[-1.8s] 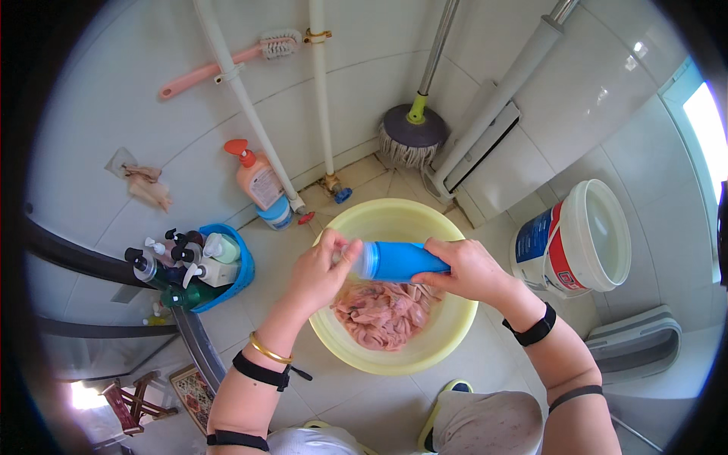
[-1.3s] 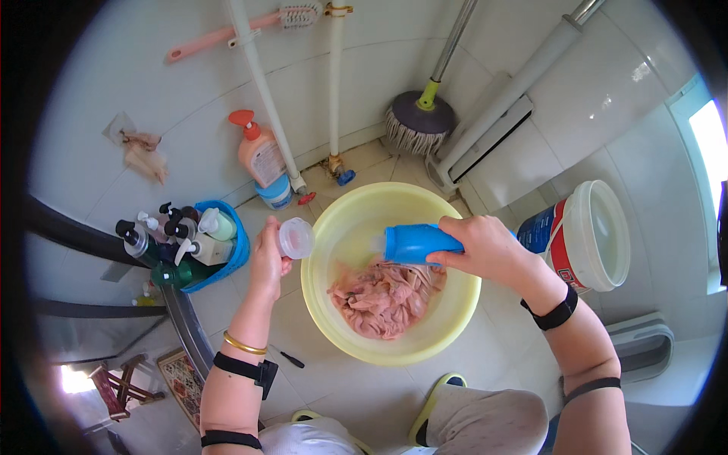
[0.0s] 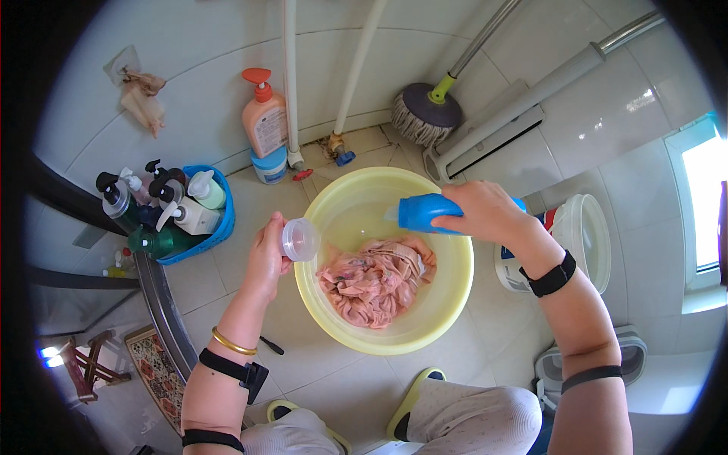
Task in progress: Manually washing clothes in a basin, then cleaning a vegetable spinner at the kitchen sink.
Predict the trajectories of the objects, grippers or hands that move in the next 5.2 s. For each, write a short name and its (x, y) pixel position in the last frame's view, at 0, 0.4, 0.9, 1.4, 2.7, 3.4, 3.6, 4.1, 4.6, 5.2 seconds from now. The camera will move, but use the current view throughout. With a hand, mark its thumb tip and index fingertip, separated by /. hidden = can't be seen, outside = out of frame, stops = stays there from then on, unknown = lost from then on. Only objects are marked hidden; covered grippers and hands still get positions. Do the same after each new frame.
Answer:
blue detergent bottle: (438, 214) (437, 215) (444, 210) (468, 216) (384, 244) (382, 248) (366, 245) (242, 210) (256, 220) (250, 215)
clear bottle cap: (299, 240) (300, 241) (302, 241) (306, 242) (338, 228) (335, 231) (319, 231) (214, 211) (238, 213) (233, 198)
left hand: (275, 212)/(292, 231) (277, 213)/(295, 234) (279, 213)/(297, 234) (286, 213)/(301, 233) (339, 200)/(322, 213) (335, 242)/(338, 209) (307, 251)/(336, 217) (225, 223)/(225, 200) (249, 220)/(242, 204) (254, 215)/(249, 175)
right hand: (440, 225)/(454, 207) (441, 226)/(458, 208) (444, 219)/(460, 202) (469, 219)/(484, 206) (401, 251)/(410, 239) (410, 247)/(408, 241) (392, 240)/(385, 244) (361, 238)/(363, 228) (355, 248)/(354, 231) (375, 235)/(379, 229)

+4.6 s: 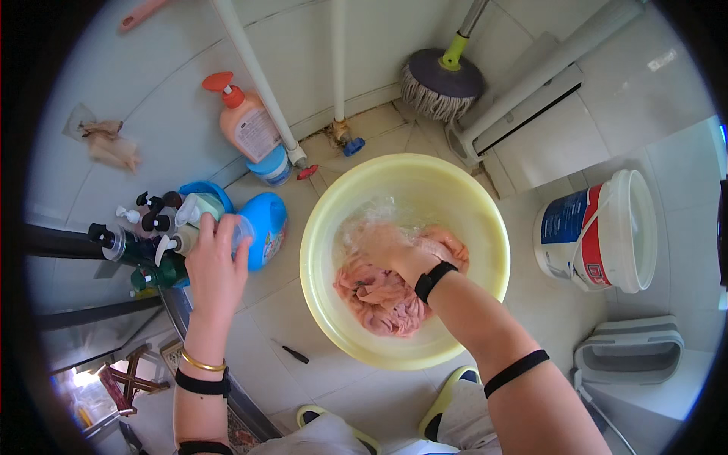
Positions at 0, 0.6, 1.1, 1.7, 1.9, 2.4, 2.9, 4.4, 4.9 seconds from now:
clear bottle cap: (235, 232) (223, 220) stops
pink garment: (387, 293) (387, 293) (406, 290) (397, 275) (400, 277) (397, 283) (421, 269) (407, 269) (406, 263)
left hand: (243, 242)/(232, 227) (244, 239)/(227, 199) (378, 289)/(377, 267) (355, 257)/(332, 244) (359, 259)/(348, 228) (371, 279)/(362, 251) (357, 258)/(348, 251) (368, 258)/(357, 271) (399, 313)/(399, 268)
right hand: (375, 244)/(373, 225) (396, 227)/(401, 220) (414, 239)/(419, 220) (435, 223)/(435, 206) (417, 242)/(413, 215) (405, 262)/(408, 239) (432, 240)/(441, 225) (420, 252)/(419, 235) (407, 294)/(406, 252)

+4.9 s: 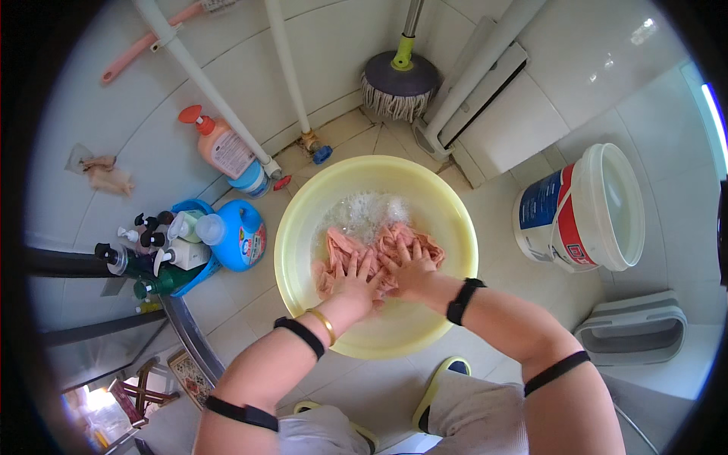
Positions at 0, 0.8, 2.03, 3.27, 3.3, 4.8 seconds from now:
pink garment: (378, 257) (371, 266) (372, 266) (369, 268) (366, 268) (342, 273)
left hand: (381, 307)/(379, 263) (335, 259)/(334, 234) (329, 268)/(332, 251) (368, 269)/(362, 262) (365, 270)/(361, 262) (313, 297)/(303, 296)
right hand: (387, 288)/(385, 248) (399, 225)/(391, 217) (402, 223)/(400, 227) (412, 257)/(409, 239) (411, 255)/(408, 238) (408, 263)/(401, 236)

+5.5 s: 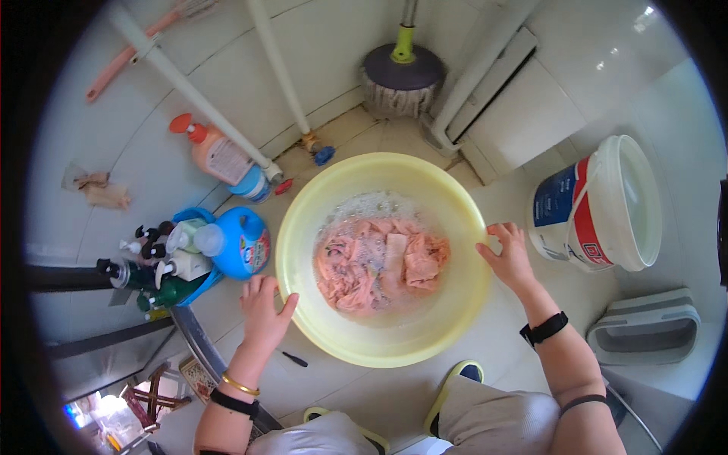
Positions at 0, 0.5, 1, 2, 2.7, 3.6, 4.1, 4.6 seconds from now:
left hand: (293, 299)/(278, 288) (293, 296)/(276, 283) (314, 362)/(293, 333) unknown
right hand: (482, 247)/(488, 232) (477, 247)/(482, 232) (449, 305)/(461, 299) unknown

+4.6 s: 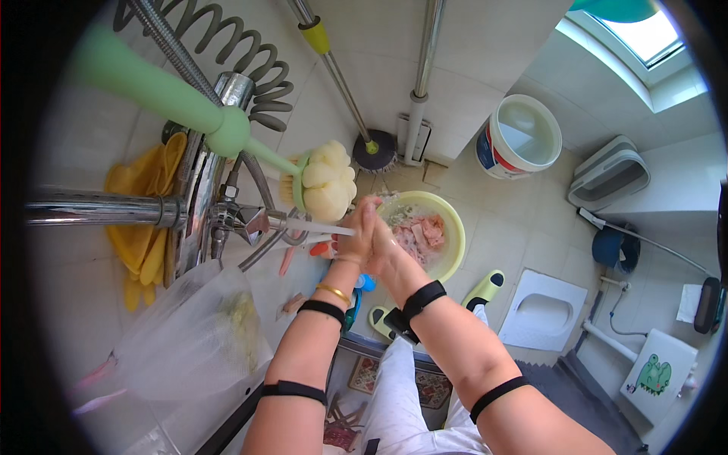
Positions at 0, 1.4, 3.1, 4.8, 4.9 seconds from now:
small black-handled knife: (416, 310) (416, 310) (416, 310) (491, 221) (480, 199)
left hand: (375, 210)/(371, 195) (361, 279)/(352, 244) (424, 268)/(406, 253) (490, 328)/(465, 307) (484, 331)/(461, 312)
right hand: (365, 202)/(344, 212) (349, 221)/(352, 220) (463, 220)/(455, 200) (494, 234)/(494, 221) (488, 226)/(487, 219)

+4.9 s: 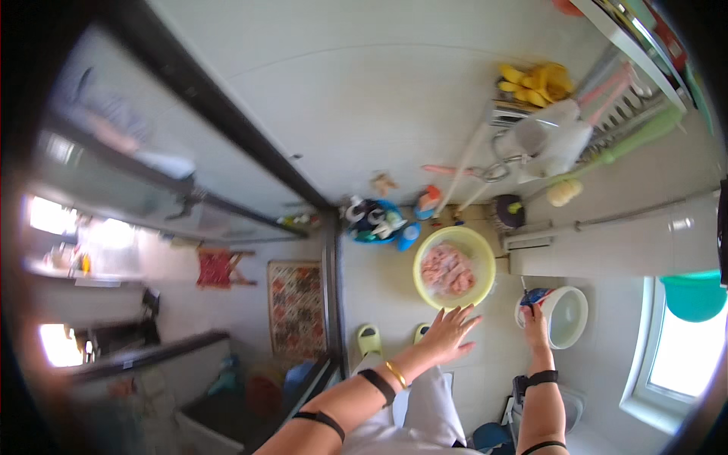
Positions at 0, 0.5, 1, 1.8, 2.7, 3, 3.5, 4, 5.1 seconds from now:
small black-handled knife: (528, 298) (478, 260) (351, 219) (201, 269) (147, 291) (127, 314) (121, 327) (137, 393) outside
left hand: (468, 343)/(477, 317) (345, 324)/(340, 306) (245, 354)/(241, 352) (191, 358)/(192, 358) (123, 318)/(125, 318) (115, 336)/(117, 335) (123, 375)/(125, 376) (152, 418)/(155, 419) outside
right hand: (524, 309)/(524, 307) (477, 273)/(480, 268) (333, 228)/(335, 221) (174, 282)/(177, 283) (124, 293)/(128, 295) (105, 315)/(109, 318) (104, 330)/(106, 331) (121, 394)/(124, 395) outside

